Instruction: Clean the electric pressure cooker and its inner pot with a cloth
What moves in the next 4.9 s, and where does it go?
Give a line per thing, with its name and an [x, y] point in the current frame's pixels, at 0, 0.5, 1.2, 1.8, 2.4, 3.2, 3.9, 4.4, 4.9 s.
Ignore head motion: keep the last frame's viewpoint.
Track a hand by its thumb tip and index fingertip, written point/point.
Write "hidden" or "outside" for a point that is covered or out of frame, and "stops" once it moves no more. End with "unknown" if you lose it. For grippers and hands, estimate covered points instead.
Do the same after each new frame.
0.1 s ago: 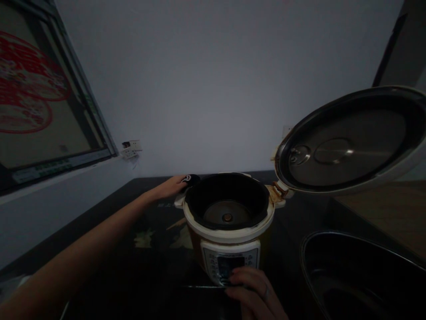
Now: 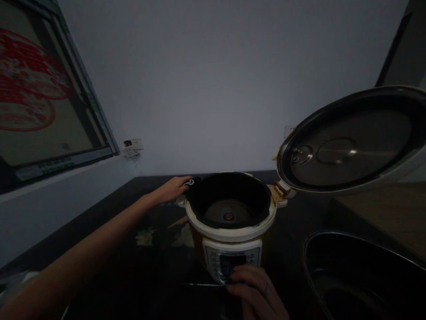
black cloth with white trim: [192, 183] [183, 198] [192, 237] [253, 286] [320, 274] outside [323, 175] [308, 171] [297, 181]
left hand: [189, 187]/[196, 184] [179, 203]/[186, 189] [181, 232]/[188, 228] [241, 294]/[260, 253] [282, 241]/[301, 233] [308, 194]/[311, 191] [316, 190]/[312, 182] [317, 192]/[309, 183] [320, 196]/[310, 184]
right hand: [246, 286]/[229, 290] [245, 288]/[230, 290] [249, 290]/[240, 274] [251, 292]/[241, 265] [315, 276]/[283, 254] outside [336, 186]/[315, 189] [313, 181]/[298, 180] [307, 191]/[291, 184]

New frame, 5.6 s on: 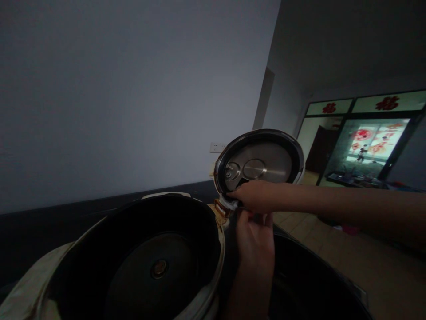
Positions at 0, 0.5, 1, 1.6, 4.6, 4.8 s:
black cloth with white trim: [233, 196] [229, 185] [253, 196] [254, 199] hidden [258, 143]
left hand: [254, 207]/[248, 201] [241, 204]/[243, 199] [235, 202]/[244, 198] [242, 201]/[248, 198] [253, 209]/[246, 200] [254, 205]/[247, 199]
right hand: [245, 206]/[231, 200] [216, 199]/[216, 194] [258, 210]/[243, 204] [264, 207]/[247, 203] unknown

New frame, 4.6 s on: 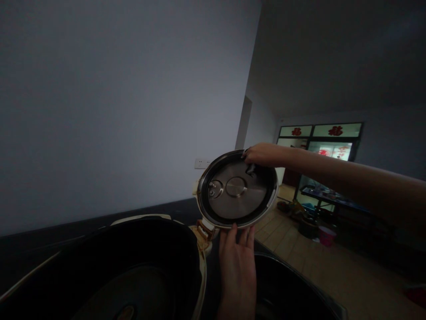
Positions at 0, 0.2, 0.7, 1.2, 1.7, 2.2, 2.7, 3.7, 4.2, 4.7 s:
black cloth with white trim: hidden [239, 162] [211, 169] [223, 165] [236, 161] [207, 166] [191, 194] [255, 203] [248, 191] [221, 178]

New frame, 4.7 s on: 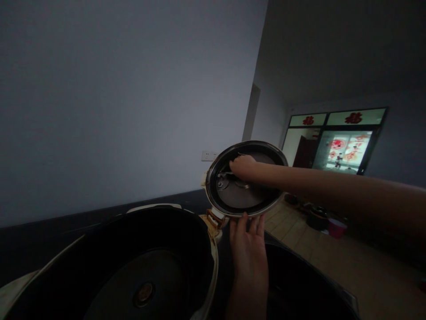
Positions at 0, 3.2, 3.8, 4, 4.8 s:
black cloth with white trim: [229, 169] [244, 204] [245, 173] [236, 193] [223, 195]
right hand: [232, 176]/[233, 169] [250, 203]/[250, 203] [245, 183]/[244, 181] [242, 198]/[238, 195] [226, 202]/[221, 197]

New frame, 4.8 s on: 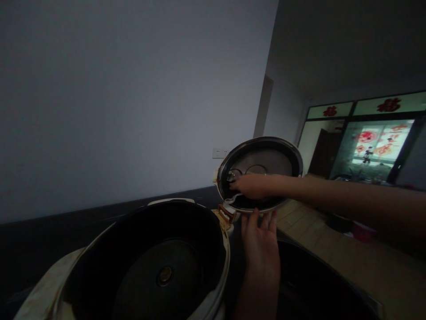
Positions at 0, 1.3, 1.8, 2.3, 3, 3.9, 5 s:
black cloth with white trim: [234, 191] outside outside hidden outside [218, 319] outside

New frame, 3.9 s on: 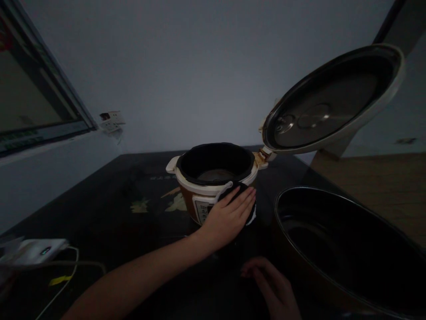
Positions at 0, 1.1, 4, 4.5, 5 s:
black cloth with white trim: [238, 201] [215, 208] hidden [189, 203] [174, 180]
left hand: [245, 212]/[255, 198] [215, 222]/[230, 208] unknown
right hand: [251, 264]/[243, 273] [241, 210]/[231, 195] [227, 201]/[222, 183] stops

